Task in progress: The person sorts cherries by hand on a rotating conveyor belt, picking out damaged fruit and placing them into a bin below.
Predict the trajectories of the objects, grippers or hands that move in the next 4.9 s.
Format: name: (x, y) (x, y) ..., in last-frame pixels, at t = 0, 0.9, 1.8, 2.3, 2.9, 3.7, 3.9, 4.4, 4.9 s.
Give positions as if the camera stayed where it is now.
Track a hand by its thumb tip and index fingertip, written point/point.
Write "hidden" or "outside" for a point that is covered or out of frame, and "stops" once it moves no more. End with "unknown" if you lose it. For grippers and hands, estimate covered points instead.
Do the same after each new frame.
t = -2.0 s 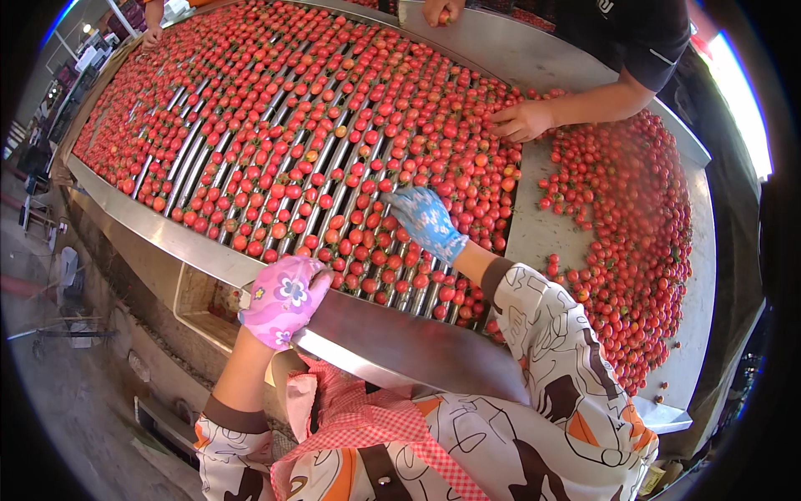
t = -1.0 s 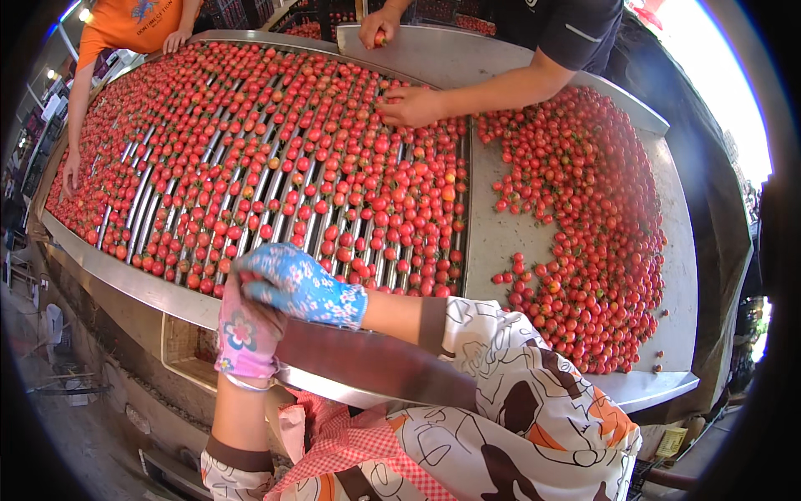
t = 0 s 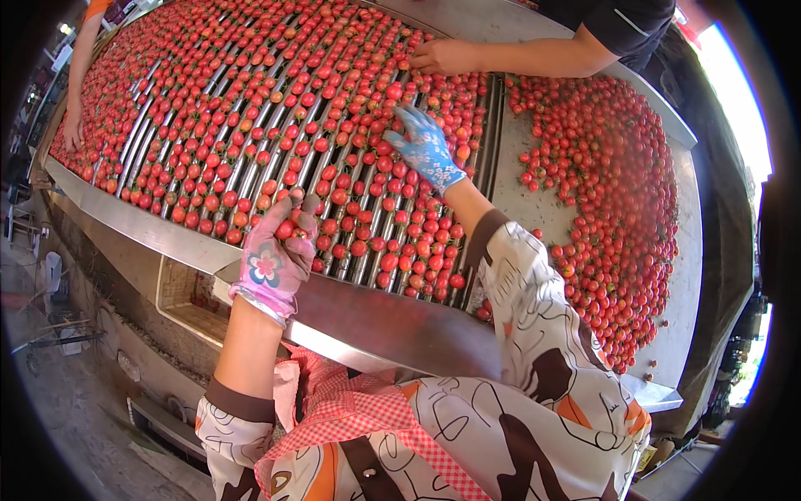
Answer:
left hand: (281, 201)/(294, 198) (138, 309)/(149, 307) (346, 280)/(339, 235) (366, 286)/(359, 271) (400, 289)/(397, 269) (389, 286)/(380, 281) (402, 283)/(395, 272) (406, 271)/(401, 261) (422, 273)/(415, 261)
right hand: (381, 146)/(388, 123) (415, 189)/(416, 155) (435, 233)/(435, 196) (414, 295)/(390, 271) (438, 263)/(424, 233) (549, 313)/(543, 274) (513, 323)/(511, 287) (428, 259)/(414, 227) (474, 174)/(491, 148)

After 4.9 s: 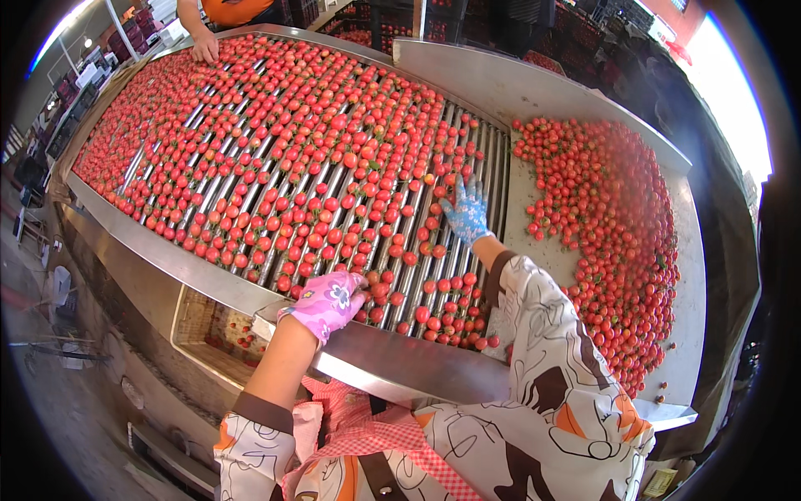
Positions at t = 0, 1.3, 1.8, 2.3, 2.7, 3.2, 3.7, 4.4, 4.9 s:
small bunch of red cherry tomatoes: hidden hidden hidden hidden (397, 265) (318, 355) hidden hidden hidden
left hand: (361, 297)/(358, 286) (381, 316)/(375, 300) (392, 315)/(383, 302) (395, 304)/(390, 294) (375, 256)/(381, 259) (312, 339)/(321, 342) (215, 362)/(216, 362) (444, 337)/(435, 310) (449, 341)/(440, 311)
right hand: (436, 205)/(453, 177) (455, 297)/(456, 263) (451, 236)/(458, 206) (397, 164)/(394, 156) (391, 272)/(381, 255) (467, 318)/(452, 294) (451, 250)/(445, 224) (555, 319)/(548, 283) (541, 339)/(542, 308)

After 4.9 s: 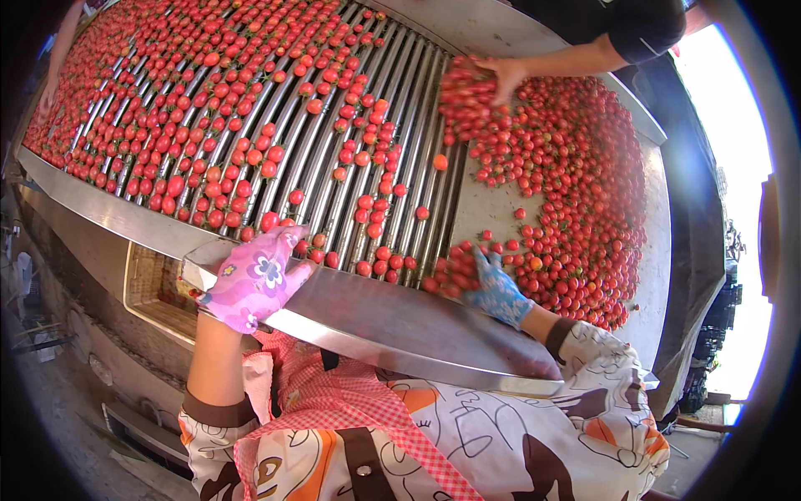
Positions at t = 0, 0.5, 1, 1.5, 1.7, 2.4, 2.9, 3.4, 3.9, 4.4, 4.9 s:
small red cherry tomato: hidden hidden hidden hidden hidden hidden hidden (334, 132) (275, 262) (180, 323) hidden
left hand: (306, 270)/(299, 231) (316, 265)/(307, 233) (324, 257)/(317, 231) (337, 257)/(329, 235) (337, 256)/(331, 236) (348, 252)/(345, 237) (363, 254)/(360, 240) (341, 218)/(340, 208) (246, 256)/(263, 239) (155, 320)/(163, 309) (195, 182)/(149, 156)
right hand: (466, 288)/(467, 249) (390, 269)/(375, 230) (422, 187)/(421, 177) (419, 231)/(414, 217) (399, 221)/(394, 196) (365, 106)/(366, 90) (352, 104)/(341, 87) (340, 150)/(335, 127) (417, 159)/(430, 130) (378, 251)/(365, 215) (363, 131)/(358, 100)

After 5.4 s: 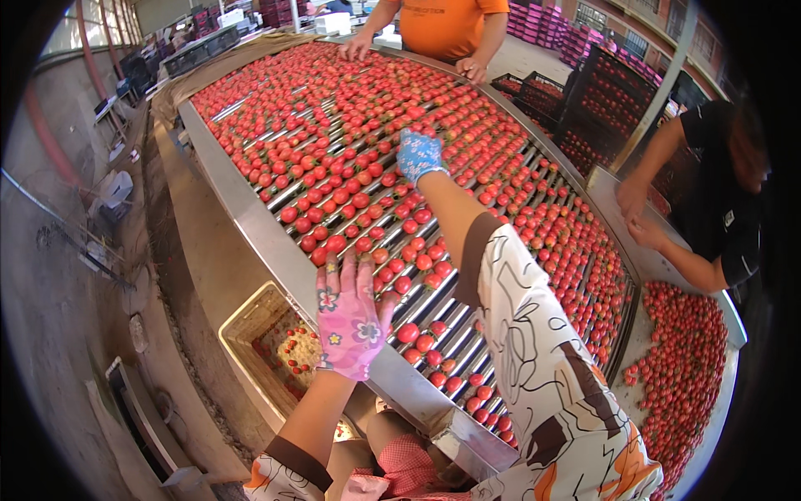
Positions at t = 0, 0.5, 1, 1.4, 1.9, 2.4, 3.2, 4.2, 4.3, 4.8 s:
orange-yellow cherry tomato: hidden hidden (553, 411) (553, 411) (553, 411) (553, 411) hidden (543, 409) (548, 409) (560, 430)
left hand: (389, 296)/(361, 257) (403, 351)/(408, 325) (280, 352)/(245, 337) (511, 423)/(516, 400) (509, 421)/(505, 405) (511, 420)/(508, 406) (532, 428)/(543, 394) (537, 422)/(540, 414) (537, 423)/(541, 414) (551, 443)/(568, 417)
right hand: (397, 152)/(399, 144) (409, 343)/(404, 332) (617, 479)/(639, 436) (591, 493)/(624, 459) (584, 427)/(600, 397) (557, 386)/(570, 356) (549, 393)/(537, 391) (547, 411)/(538, 400) (552, 408)/(540, 404) (564, 415)/(546, 427)

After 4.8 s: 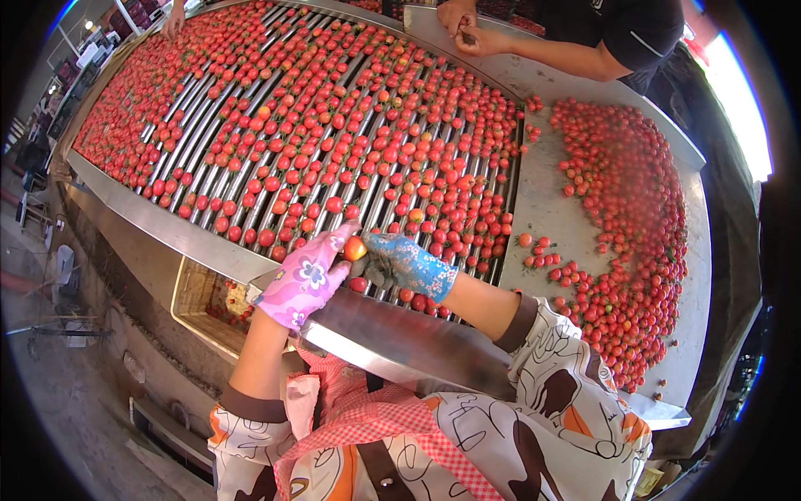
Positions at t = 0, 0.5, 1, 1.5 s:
orange-yellow cherry tomato: (354, 248) (286, 234) hidden hidden
left hand: (343, 265)/(353, 228) (293, 247)/(283, 223) (183, 306)/(178, 304) (352, 277)/(354, 252)
right hand: (367, 232)/(352, 252) (472, 213)/(488, 186) (432, 272)/(426, 235) (502, 268)/(500, 234)

